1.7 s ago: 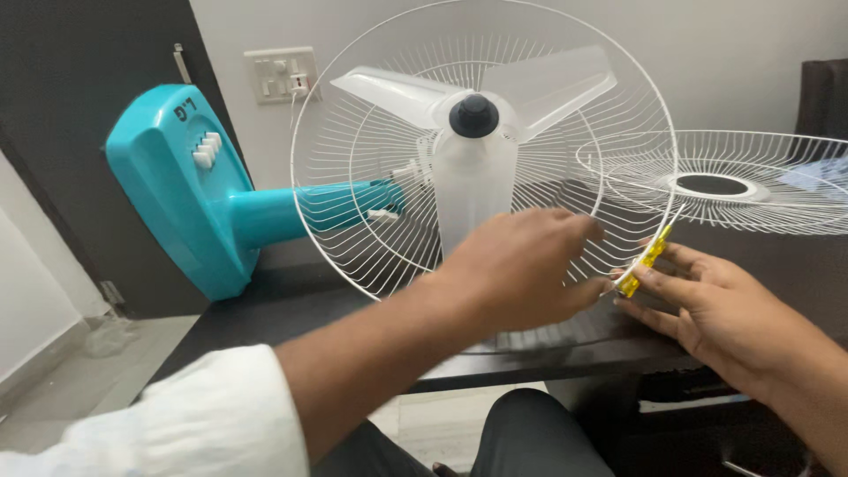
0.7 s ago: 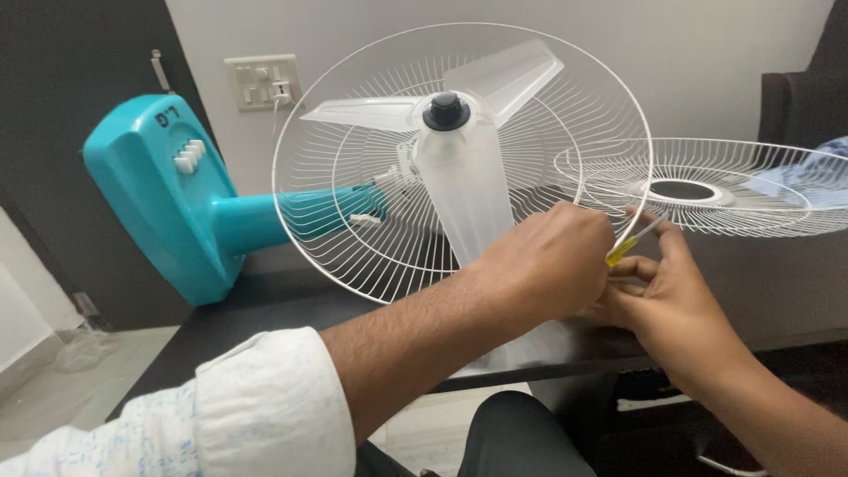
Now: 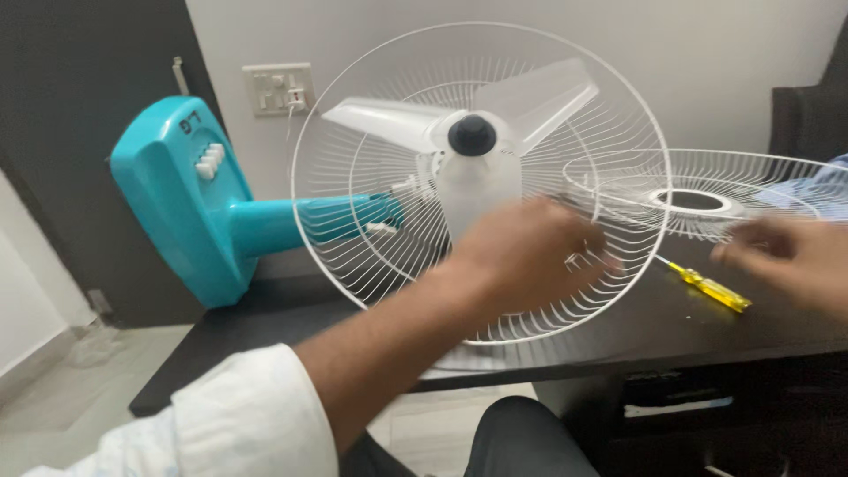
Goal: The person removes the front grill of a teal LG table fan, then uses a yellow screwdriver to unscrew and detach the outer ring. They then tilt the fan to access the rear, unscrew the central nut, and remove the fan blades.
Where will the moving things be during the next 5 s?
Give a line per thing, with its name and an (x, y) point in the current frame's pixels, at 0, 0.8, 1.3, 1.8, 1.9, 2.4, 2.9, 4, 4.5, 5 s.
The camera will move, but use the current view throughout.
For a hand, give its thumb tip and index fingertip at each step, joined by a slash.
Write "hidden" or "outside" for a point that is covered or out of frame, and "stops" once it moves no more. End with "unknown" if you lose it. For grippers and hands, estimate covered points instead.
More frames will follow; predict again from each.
black blade cap nut: (472, 135) (472, 135) (483, 149) (479, 151) (481, 149) (483, 140) (480, 140) (488, 140) (475, 144) (480, 140)
translucent three-blade fan propeller: (473, 150) (473, 150) (488, 165) (486, 166) (488, 165) (490, 159) (491, 154) (486, 156) (479, 152) (479, 152)
left hand: (617, 267)/(599, 260) (473, 183)/(464, 132) (498, 148)/(509, 101) (492, 145)/(502, 110) (494, 142)/(502, 108) (504, 145)/(486, 119) (505, 139)/(469, 112) (506, 134)/(477, 130) (487, 154)/(462, 105) (467, 146)/(463, 74)
right hand: (722, 253)/(726, 234) (514, 179)/(542, 141) (522, 190)/(520, 195) (518, 194)/(521, 209) (517, 193)/(520, 208) (518, 190)/(502, 194) (545, 170)/(545, 166) (595, 146)/(617, 72) (466, 279)/(481, 225) (479, 286)/(499, 258)

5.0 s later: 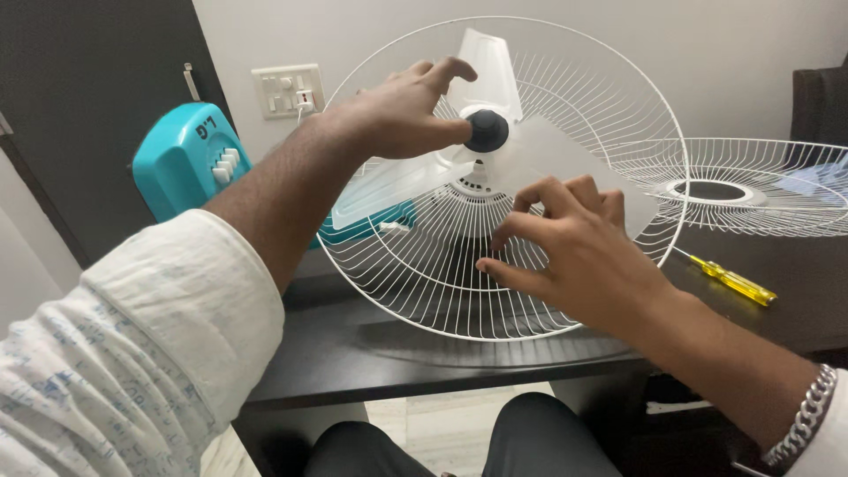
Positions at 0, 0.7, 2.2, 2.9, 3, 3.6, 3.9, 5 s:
left hand: (471, 139)/(466, 67) (500, 142)/(466, 59) (446, 180)/(414, 155) (435, 175)/(421, 155) stops
right hand: (487, 280)/(507, 251) (528, 215)/(556, 179) (478, 156)/(506, 110) (486, 144)/(518, 124) (479, 150)/(484, 97) (482, 143)/(521, 121) (476, 155)/(473, 114) (483, 132)/(506, 95)

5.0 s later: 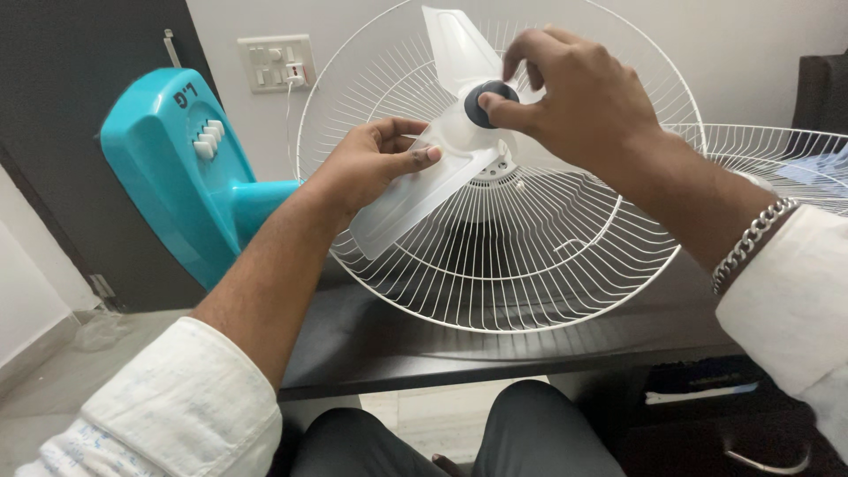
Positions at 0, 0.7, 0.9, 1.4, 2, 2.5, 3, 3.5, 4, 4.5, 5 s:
black blade cap nut: (492, 105) (491, 103) (492, 104) (480, 94) (697, 78) (804, 167) (736, 201) (748, 205) stops
translucent three-blade fan propeller: (481, 121) (481, 120) (481, 120) (479, 127) (486, 119) (486, 119) (486, 119) (486, 119) (486, 115) (499, 97) (538, 92)
left hand: (439, 154)/(430, 133) (439, 154)/(431, 134) (439, 155)/(430, 138) (442, 161)/(432, 142) (443, 85)/(400, 47) (583, 67)/(580, 39) (550, 50)/(541, 19) (438, 79)/(404, 53) (469, 105)/(448, 128) (495, 87)/(465, 106) (527, 68)/(493, 67)
right hand: (490, 109)/(515, 70) (486, 123)/(509, 64) (474, 119)/(500, 62) (471, 104)/(501, 78) (669, 116)/(676, 66) (784, 186)/(787, 154) (745, 192)/(743, 185) (669, 115)/(685, 108) (541, 115)/(572, 111) (563, 95)/(588, 88) (659, 149)/(658, 152)

